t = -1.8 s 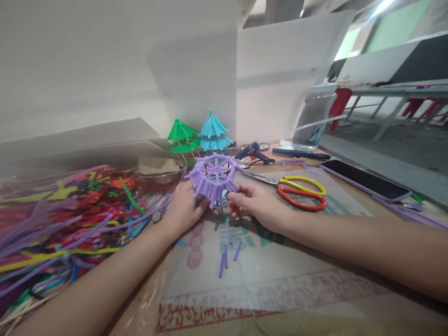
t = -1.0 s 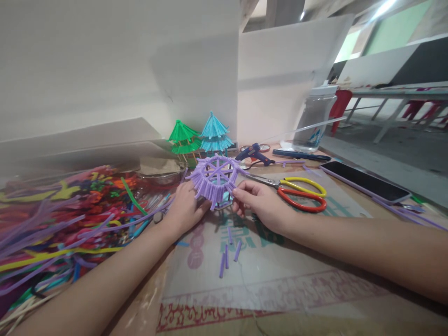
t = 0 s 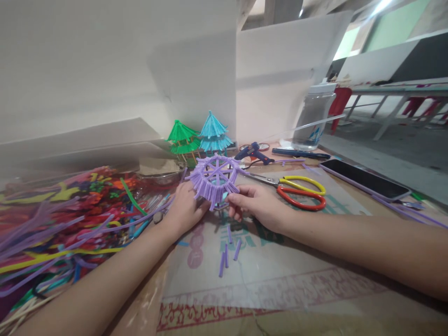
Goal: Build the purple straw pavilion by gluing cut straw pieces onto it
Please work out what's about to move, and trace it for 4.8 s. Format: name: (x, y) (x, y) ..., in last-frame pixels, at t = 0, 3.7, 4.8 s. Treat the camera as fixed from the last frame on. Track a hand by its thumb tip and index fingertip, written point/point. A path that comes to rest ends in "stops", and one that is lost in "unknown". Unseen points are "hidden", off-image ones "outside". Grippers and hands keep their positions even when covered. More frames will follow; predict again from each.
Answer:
blue hot glue gun: (251, 151) (250, 151) (270, 197)
right hand: (225, 197)/(229, 204) (249, 161)/(253, 158) (253, 207)/(255, 202)

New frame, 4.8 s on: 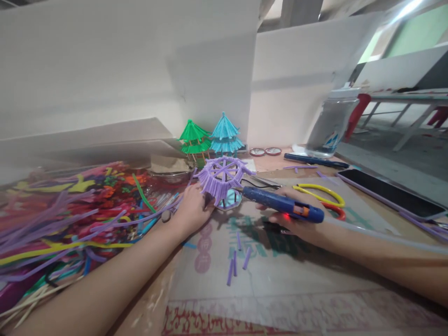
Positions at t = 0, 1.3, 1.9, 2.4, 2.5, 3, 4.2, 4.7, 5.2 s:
blue hot glue gun: (286, 205) (276, 207) (277, 206) stops

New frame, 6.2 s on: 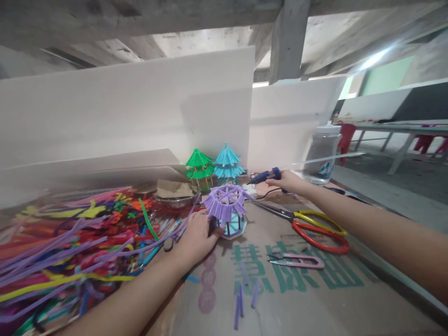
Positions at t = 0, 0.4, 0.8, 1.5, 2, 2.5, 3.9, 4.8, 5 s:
blue hot glue gun: (267, 176) (258, 180) stops
short purple straw piece: (244, 274) (244, 274) (244, 274) (245, 232) (243, 230) (242, 223) stops
right hand: (264, 181)/(269, 182) (258, 189)/(262, 186) (268, 227)/(264, 230) (248, 239)/(249, 243) (241, 229)/(248, 240) (240, 230)/(244, 238) (239, 223)/(243, 236) (240, 228)/(244, 237) (239, 228)/(244, 237)

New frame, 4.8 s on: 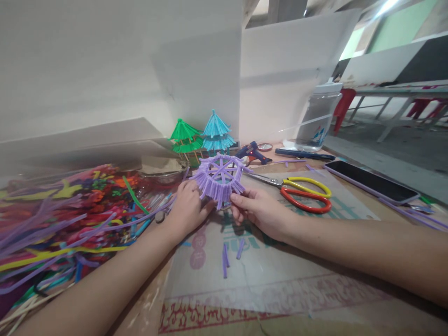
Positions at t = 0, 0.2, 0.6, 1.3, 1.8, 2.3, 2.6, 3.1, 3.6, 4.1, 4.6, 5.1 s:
short purple straw piece: (240, 249) (240, 249) (240, 249) (240, 249) (240, 249) (280, 322) (245, 275) (229, 217) stops
right hand: (228, 197)/(233, 205) (227, 197)/(233, 205) (227, 197)/(231, 202) (225, 204)/(229, 211) (226, 200)/(229, 207) outside/(272, 321) (248, 278)/(249, 271) (230, 205)/(232, 207) (230, 199)/(237, 205) (227, 203)/(235, 209) (237, 190)/(231, 185) (234, 189)/(227, 189)

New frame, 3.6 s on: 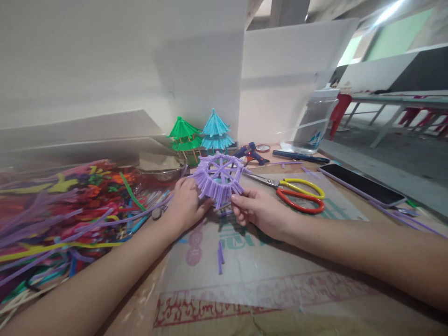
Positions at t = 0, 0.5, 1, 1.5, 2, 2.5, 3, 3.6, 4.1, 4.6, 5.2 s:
left hand: (208, 199)/(208, 191) (210, 199)/(209, 192) (210, 198)/(209, 189) (209, 200)/(211, 189) (211, 199)/(210, 185) (212, 197)/(206, 194) (212, 198)/(208, 188) (206, 201)/(208, 193) (213, 198)/(211, 188) (209, 196)/(204, 198) (209, 196)/(203, 200)
right hand: (228, 197)/(234, 203) (225, 201)/(232, 207) (234, 189)/(229, 184) (232, 187)/(224, 187) (230, 184)/(224, 186) (248, 152)/(239, 157) (236, 172)/(228, 174) (231, 188)/(230, 190) (242, 153)/(241, 159) (268, 155)/(272, 159) (250, 163)/(252, 158)

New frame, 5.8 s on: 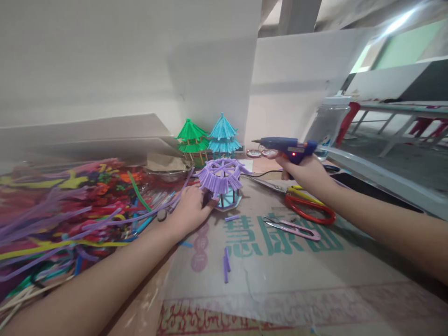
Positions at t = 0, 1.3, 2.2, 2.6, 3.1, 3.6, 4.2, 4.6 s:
blue hot glue gun: (287, 147) (283, 204) (287, 204) stops
right hand: (275, 157)/(272, 159) (260, 210)/(269, 209) (262, 209)/(270, 209) (263, 207)/(272, 209) (259, 211)/(263, 208) (260, 212)/(265, 204) (260, 212)/(262, 199) (260, 213)/(260, 200)

